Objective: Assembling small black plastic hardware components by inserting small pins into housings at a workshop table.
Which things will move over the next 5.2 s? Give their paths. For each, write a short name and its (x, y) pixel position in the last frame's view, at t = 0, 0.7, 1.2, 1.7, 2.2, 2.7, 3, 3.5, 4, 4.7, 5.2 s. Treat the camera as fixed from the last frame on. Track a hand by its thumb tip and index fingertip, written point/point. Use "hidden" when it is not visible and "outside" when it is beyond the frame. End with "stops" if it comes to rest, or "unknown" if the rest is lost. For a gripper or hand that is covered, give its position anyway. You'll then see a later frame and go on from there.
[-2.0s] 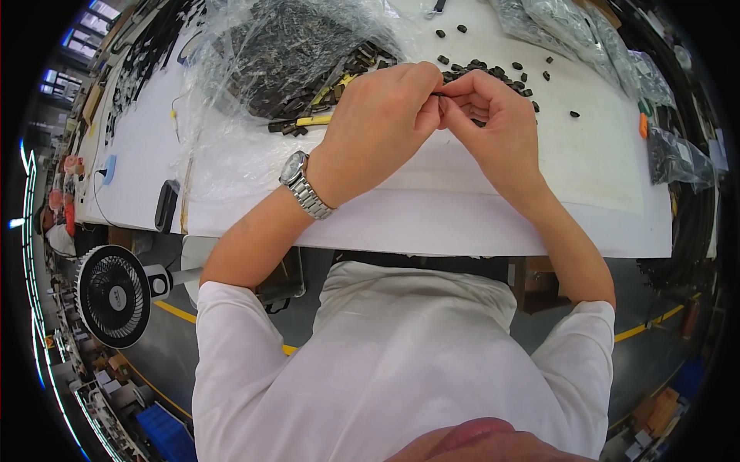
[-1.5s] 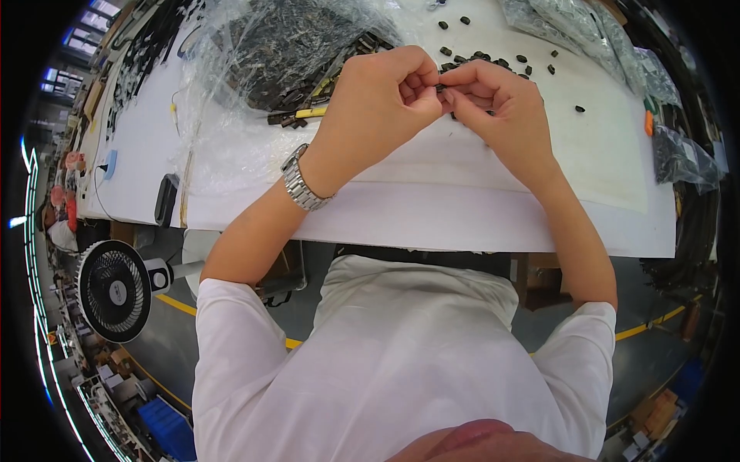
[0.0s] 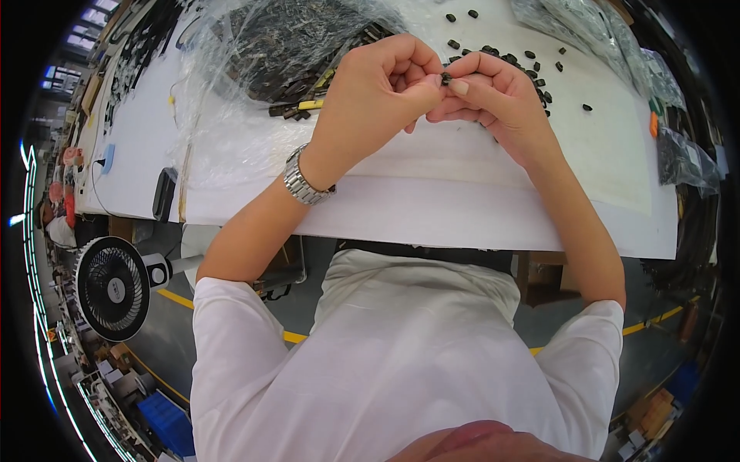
small black plastic housing: hidden hidden hidden hidden hidden hidden hidden hidden hidden (391, 50) (447, 91)
left hand: (434, 78)/(434, 78) (441, 81)/(436, 87) (436, 75)/(435, 68) (440, 78)/(442, 76) (436, 89)/(436, 80) (442, 82)/(442, 76) (439, 84)/(439, 76) (445, 85)/(446, 75) (379, 58)/(372, 47) (384, 52)/(382, 51) (437, 79)/(440, 67)
right hand: (461, 80)/(449, 78) (453, 88)/(449, 82) (457, 77)/(441, 79) (463, 81)/(444, 86) (462, 80)/(444, 88) (460, 88)/(447, 90) (465, 89)/(442, 85) (467, 86)/(445, 90) (519, 94)/(514, 72) (465, 98)/(454, 89) (461, 81)/(448, 91)

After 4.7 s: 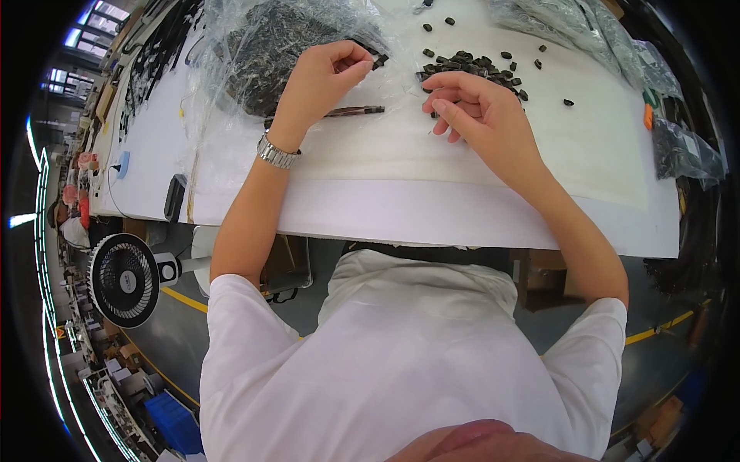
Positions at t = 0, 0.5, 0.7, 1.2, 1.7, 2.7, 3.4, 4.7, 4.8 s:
small black plastic housing: (375, 62) (422, 97) (418, 84) (418, 88) (416, 87) (412, 84) (419, 94) (411, 81) (410, 78)
left hand: (367, 65)/(367, 63) (410, 87)/(413, 75) (410, 82)/(413, 78) (410, 89)/(417, 80) (410, 90)/(418, 78) (404, 83)/(399, 80) (409, 92)/(412, 81) (406, 88)/(416, 80) (405, 87)/(412, 78)
right hand: (439, 103)/(430, 95) (434, 87)/(424, 97) (430, 82)/(418, 89) (434, 83)/(422, 93) (433, 81)/(421, 95) (422, 74)/(411, 81) (428, 89)/(425, 90) (424, 89)/(417, 76) (421, 88)/(414, 75)

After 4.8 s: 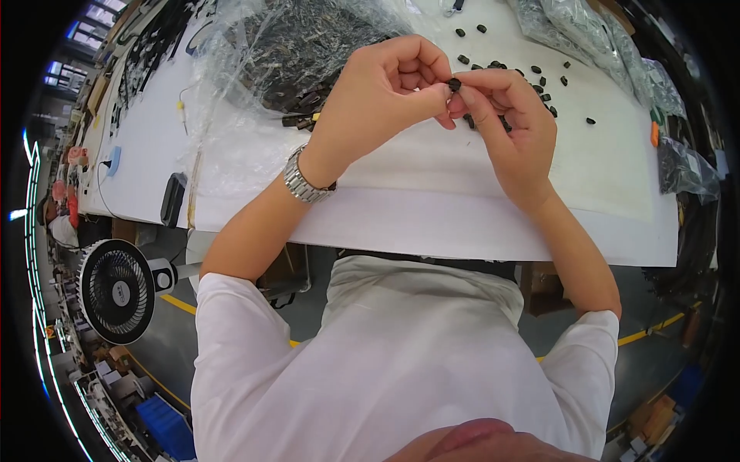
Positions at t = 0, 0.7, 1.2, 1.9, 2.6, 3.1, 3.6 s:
small black plastic housing: (454, 84) (442, 99) (450, 86) (448, 82) (454, 75) (456, 87) (460, 94)
left hand: (449, 94)/(455, 84) (438, 100)/(436, 100) (442, 90)/(440, 90) (442, 83)/(441, 83) (444, 82)/(445, 77) (446, 88)/(449, 88) (450, 92)/(448, 91)
right hand: (465, 96)/(459, 82) (454, 105)/(442, 100) (455, 95)/(451, 91) (463, 84)/(443, 86) (467, 83)/(446, 90) (470, 88)/(447, 101) (468, 95)/(447, 101)

